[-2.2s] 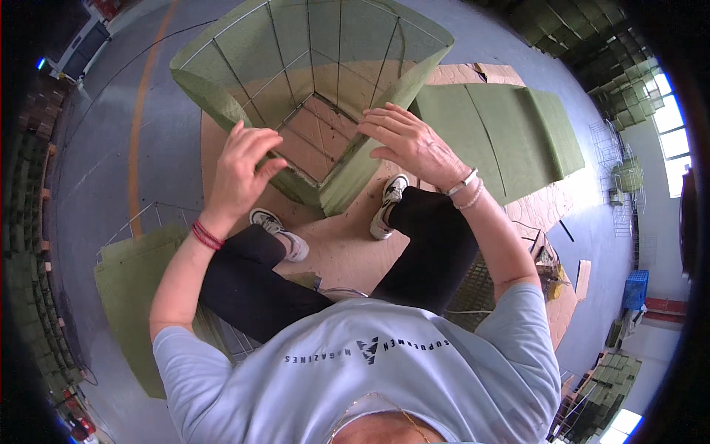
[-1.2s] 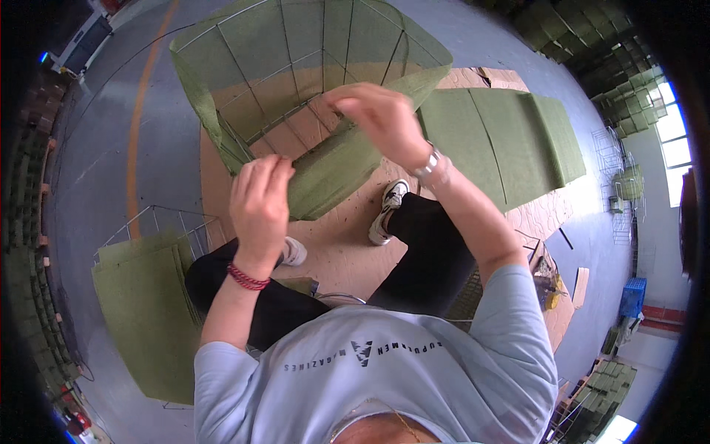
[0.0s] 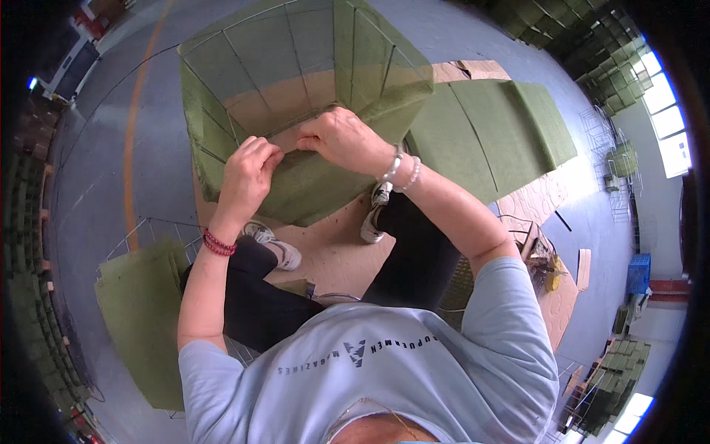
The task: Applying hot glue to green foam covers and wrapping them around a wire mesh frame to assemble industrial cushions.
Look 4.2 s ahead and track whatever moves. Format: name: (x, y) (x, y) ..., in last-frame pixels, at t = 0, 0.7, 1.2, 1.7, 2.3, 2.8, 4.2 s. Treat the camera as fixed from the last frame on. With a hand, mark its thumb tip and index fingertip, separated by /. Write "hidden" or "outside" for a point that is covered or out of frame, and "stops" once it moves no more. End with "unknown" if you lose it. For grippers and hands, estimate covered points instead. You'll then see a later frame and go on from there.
wire frame with green fabric cover: (297, 102) (310, 106) (309, 108) (311, 100) (314, 94) (311, 103) (305, 118)
left hand: (280, 155)/(275, 154) (313, 155)/(314, 144) (301, 144)/(301, 133) (309, 149)/(309, 143) (332, 150)/(334, 137) (336, 137)/(330, 136) (298, 155)/(300, 146)
right hand: (300, 144)/(308, 140) (340, 150)/(330, 133) (327, 133)/(323, 126) (325, 154)/(325, 148) (366, 139)/(361, 123) (357, 128)/(353, 128) (321, 154)/(309, 141)

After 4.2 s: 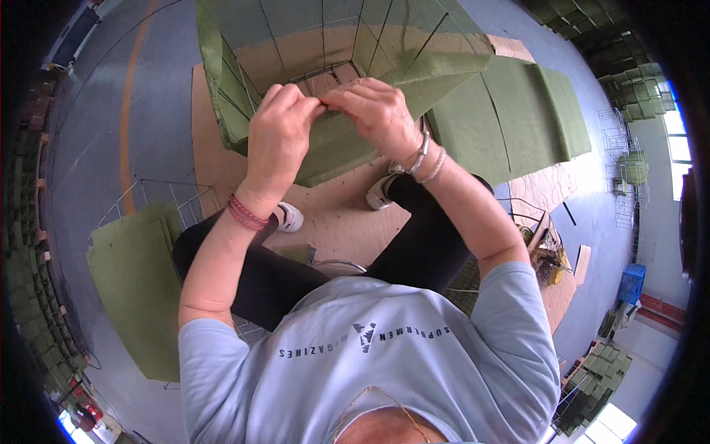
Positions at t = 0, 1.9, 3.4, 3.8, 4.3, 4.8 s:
wire frame with green fabric cover: (327, 69) (333, 69) (338, 67) (340, 76) (333, 74) (327, 67)
left hand: (315, 111)/(318, 101) (347, 94)/(344, 88) (354, 95)/(352, 84) (369, 86)/(367, 78) (325, 86)/(329, 73) (319, 107)/(313, 101)
right hand: (342, 112)/(329, 95) (373, 90)/(361, 83) (384, 86)/(377, 71) (384, 86)/(378, 78) (385, 81)/(381, 66) (356, 94)/(356, 85)

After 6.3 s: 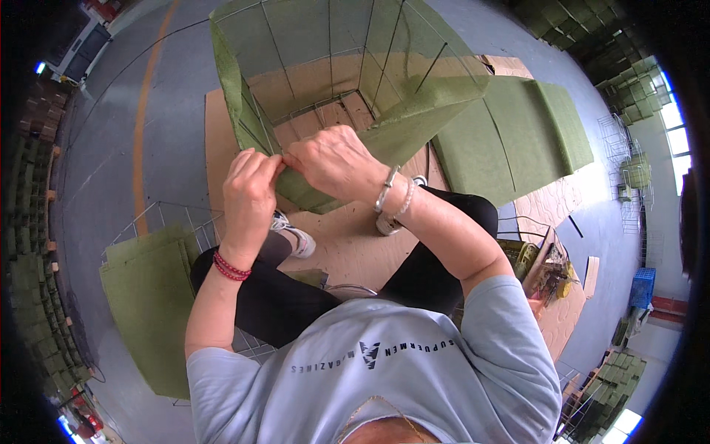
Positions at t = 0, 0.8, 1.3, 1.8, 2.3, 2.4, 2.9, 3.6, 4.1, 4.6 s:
wire frame with green fabric cover: (338, 91) (341, 110) (340, 111) (334, 106) (344, 113) (345, 105) (349, 87) (345, 84) (344, 87) (340, 88)
left hand: (275, 167)/(279, 158) (318, 155)/(300, 143) (260, 162)/(255, 139) (282, 160)/(272, 160) (340, 166)/(305, 141) (342, 164)/(302, 151) (339, 144)/(312, 122) (344, 130)/(321, 142) (353, 148)/(325, 141) (213, 53)/(213, 61)
right hand: (295, 163)/(308, 162) (318, 147)/(329, 142) (355, 127)/(356, 113) (342, 122)/(372, 129) (338, 146)/(347, 130) (333, 144)/(347, 137) (331, 132)/(340, 126) (328, 132)/(346, 135) (340, 139)/(354, 138) (458, 79)/(466, 63)

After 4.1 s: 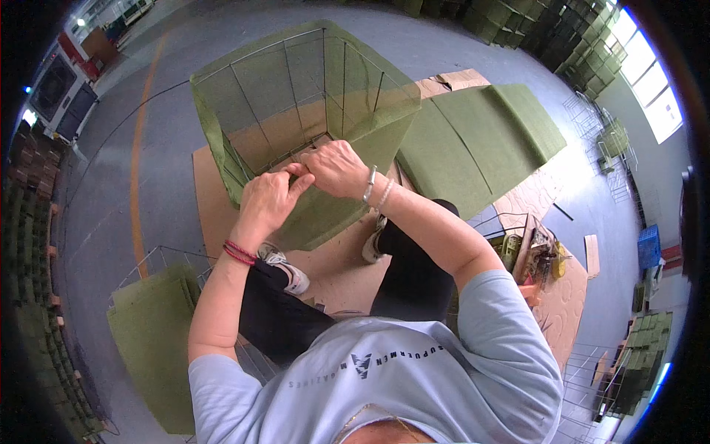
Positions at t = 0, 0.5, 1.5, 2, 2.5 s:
wire frame with green fabric cover: (302, 129) (298, 130) (305, 121) (312, 119) (316, 136)
left hand: (314, 176)/(294, 176) (198, 114)/(199, 120) (225, 75)/(219, 70) (221, 37)/(218, 36) (257, 22)/(252, 24)
right hand: (306, 172)/(318, 170) (392, 101)/(396, 86) (381, 85)/(394, 87) (409, 87)/(418, 94) (413, 144)/(418, 150)

